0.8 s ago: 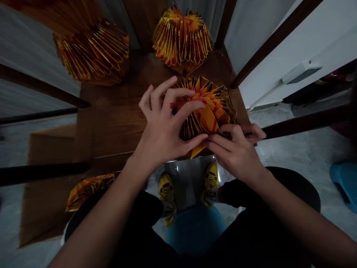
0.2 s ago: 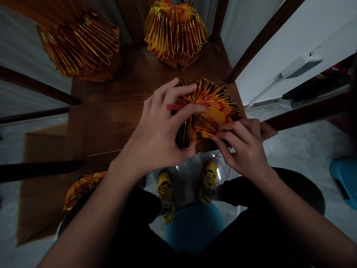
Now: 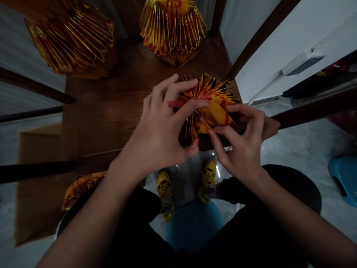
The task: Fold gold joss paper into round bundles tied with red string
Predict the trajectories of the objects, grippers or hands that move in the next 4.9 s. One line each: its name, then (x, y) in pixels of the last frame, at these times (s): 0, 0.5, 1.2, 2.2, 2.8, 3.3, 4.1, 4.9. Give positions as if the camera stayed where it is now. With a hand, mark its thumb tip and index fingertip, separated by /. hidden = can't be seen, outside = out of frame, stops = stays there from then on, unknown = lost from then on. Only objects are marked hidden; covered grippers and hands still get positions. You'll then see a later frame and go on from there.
left hand: (194, 136)/(207, 108) (193, 137)/(207, 106) (199, 140)/(209, 105) (209, 135)/(207, 108) (192, 135)/(209, 105) (193, 134)/(211, 97) (195, 134)/(210, 97) (189, 134)/(207, 95)
right hand: (213, 133)/(214, 135) (202, 132)/(201, 133) (202, 123)/(197, 123) (223, 142)/(214, 135) (218, 143)/(207, 136) (215, 137)/(201, 136) (210, 139)/(200, 139) (210, 133)/(198, 126)

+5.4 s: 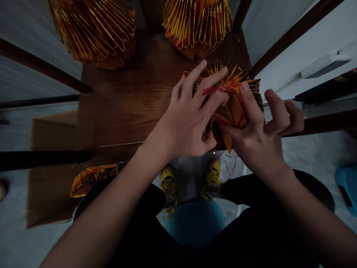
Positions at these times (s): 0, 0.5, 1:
right hand: (225, 130)/(220, 123) (233, 125)/(223, 124) (223, 129)/(219, 126)

